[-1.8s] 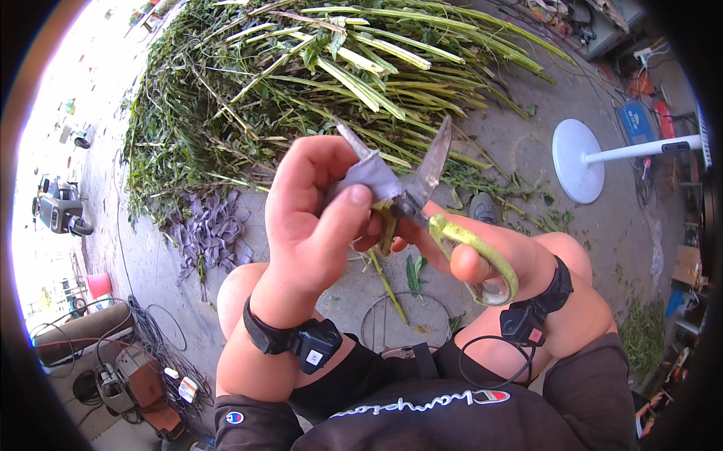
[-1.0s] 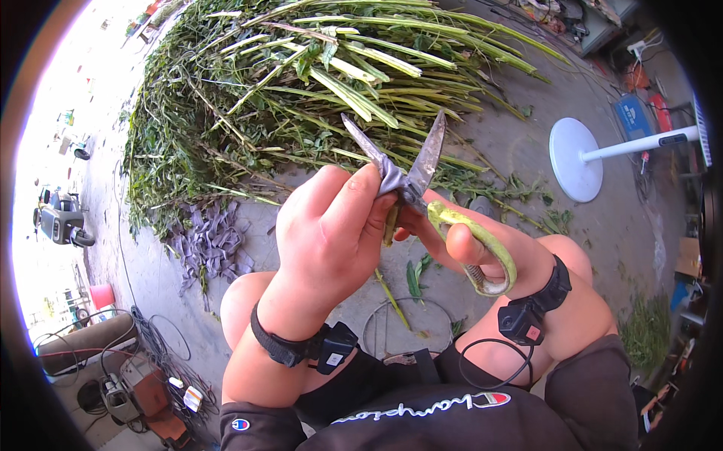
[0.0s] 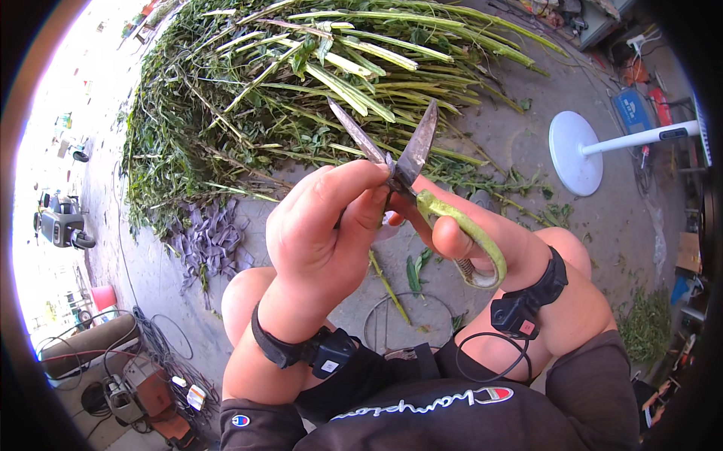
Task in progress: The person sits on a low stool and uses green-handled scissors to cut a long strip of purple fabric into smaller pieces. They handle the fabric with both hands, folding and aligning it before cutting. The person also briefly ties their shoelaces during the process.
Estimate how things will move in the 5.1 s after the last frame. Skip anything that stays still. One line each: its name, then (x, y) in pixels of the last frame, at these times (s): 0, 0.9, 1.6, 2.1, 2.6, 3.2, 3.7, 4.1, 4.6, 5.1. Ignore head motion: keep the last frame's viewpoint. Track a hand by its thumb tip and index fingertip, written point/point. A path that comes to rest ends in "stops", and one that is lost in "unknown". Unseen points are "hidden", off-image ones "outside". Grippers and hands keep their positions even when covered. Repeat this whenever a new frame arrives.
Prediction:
green-handled scissors: (403, 185) (399, 201) (391, 213) (392, 217) (392, 216) (396, 212) (461, 115) (458, 105) (501, 101) (362, 167)
long purple fabric strip: (389, 177) (382, 185) (367, 197) (370, 198) (370, 198) (363, 199) (372, 154) (375, 200) (272, 223) (288, 207)
cut purple fabric strip: hidden hidden hidden hidden hidden hidden (382, 219) (393, 184) (429, 196) hidden
left hand: (380, 190)/(377, 173) (378, 184)/(383, 183) (370, 189)/(359, 191) (373, 195)/(362, 203) (377, 199)/(365, 200) (362, 190)/(356, 193) (369, 159)/(381, 160) (354, 155)/(383, 163) (183, 169)/(221, 156) (164, 152)/(177, 149)
right hand: (454, 231)/(368, 183) (479, 243)/(367, 197) (436, 261)/(369, 234) (436, 263)/(381, 247) (436, 265)/(380, 251) (417, 255)/(392, 250) (415, 175)/(424, 142) (420, 154)/(428, 136) (478, 127)/(485, 120) (364, 222)/(349, 210)

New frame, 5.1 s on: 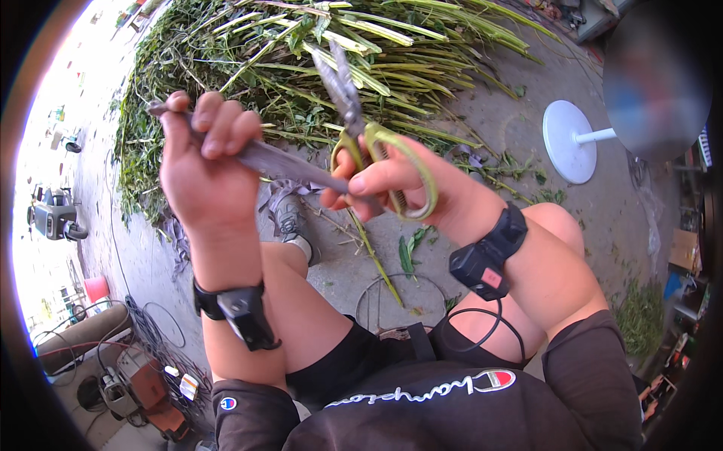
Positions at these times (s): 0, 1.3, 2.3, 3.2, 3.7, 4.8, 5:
green-handled scissors: (358, 129) (426, 84) (539, 72) (416, 75) (467, 75) (442, 70) (449, 72)
long purple fabric strip: (282, 166) (370, 146) (365, 155) (425, 165) (411, 208) (403, 125) (404, 123)
left hand: (160, 115)/(174, 108) (333, 158)/(332, 161) (159, 187)/(161, 179) (350, 151)/(347, 125) (308, 140)/(314, 151) (385, 141)/(403, 157) (391, 142)/(408, 159)
right hand: (359, 181)/(344, 173) (437, 138)/(418, 130) (529, 99)/(520, 91) (413, 119)/(407, 119) (460, 114)/(450, 113) (433, 116)/(425, 104) (432, 119)/(426, 109)

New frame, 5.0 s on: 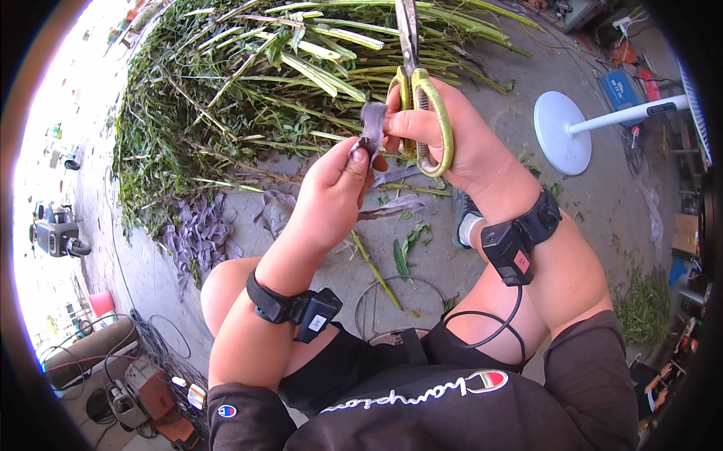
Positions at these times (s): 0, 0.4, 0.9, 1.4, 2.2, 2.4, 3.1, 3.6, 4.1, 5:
green-handled scissors: (411, 72) (417, 63) (408, 76) (396, 82) (365, 139) (358, 143) (355, 204) (443, 144) (490, 86) (526, 81)
long purple fabric strip: (372, 129) (359, 134) (369, 147) (364, 138) (291, 177) (291, 189) (274, 216) (294, 199) (305, 176) (326, 166)
left hand: (362, 148)/(382, 163) (351, 141)/(364, 151) (352, 148)/(355, 147) (370, 143)/(368, 124) (239, 111)/(272, 110) (200, 122)/(224, 106) (130, 164)/(136, 153) (124, 237)/(128, 230) (132, 240)/(133, 241) (133, 233)/(136, 233)
right hand: (395, 122)/(392, 112) (392, 104)/(390, 107) (377, 118)/(389, 110) (365, 121)/(377, 118) (362, 190)/(358, 174) (361, 198)/(358, 185) (381, 237)/(372, 221) (456, 163)/(454, 145) (476, 116)/(476, 109) (500, 121)/(504, 108)

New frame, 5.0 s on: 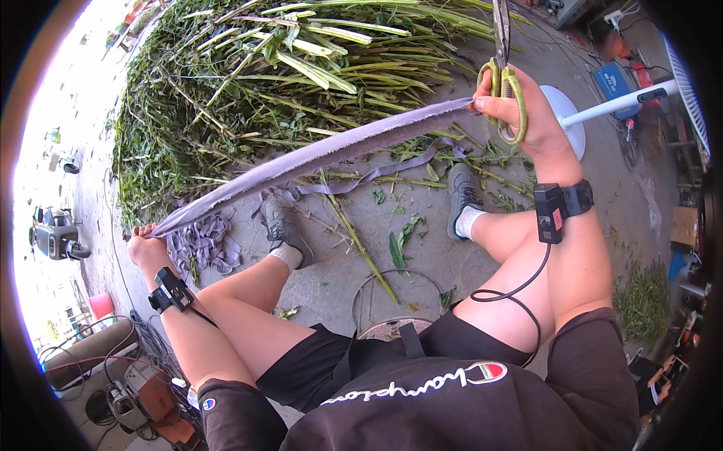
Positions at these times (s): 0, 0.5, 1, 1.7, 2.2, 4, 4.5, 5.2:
green-handled scissors: (502, 63) (387, 83) (350, 63) (369, 132) (375, 154) (353, 143) (339, 125) (329, 116)
long purple fabric strip: (316, 156) (362, 169) (337, 130) (268, 131) (292, 129) (329, 127) (314, 124) (314, 107)
left hand: (131, 231)/(133, 231) (232, 158)/(210, 129) (346, 136)/(346, 121) (258, 125)/(279, 108) (278, 128)/(309, 106) (342, 136)/(328, 151) (318, 130)/(307, 112) (299, 108)/(307, 100)
right hand: (478, 102)/(482, 91) (380, 132)/(385, 110) (341, 116)/(347, 99) (397, 128)/(401, 181) (397, 160)/(415, 200) (367, 164)/(345, 151) (351, 143)/(327, 140) (351, 127)/(335, 154)

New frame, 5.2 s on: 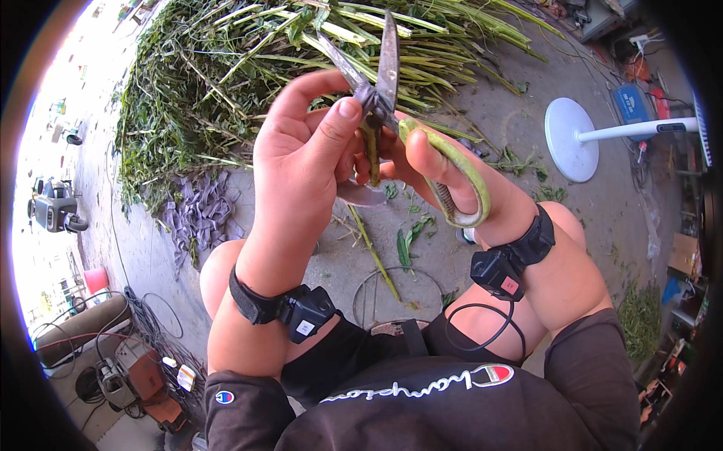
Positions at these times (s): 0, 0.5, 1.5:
green-handled scissors: (384, 115) (397, 120) (394, 132)
long purple fabric strip: (364, 101) (385, 107) (379, 115)
left hand: (349, 101)/(354, 91) (382, 130)/(377, 123) (367, 130)/(373, 118)
right hand: (414, 134)/(381, 156) (414, 130)/(386, 153) (400, 162)/(384, 160)

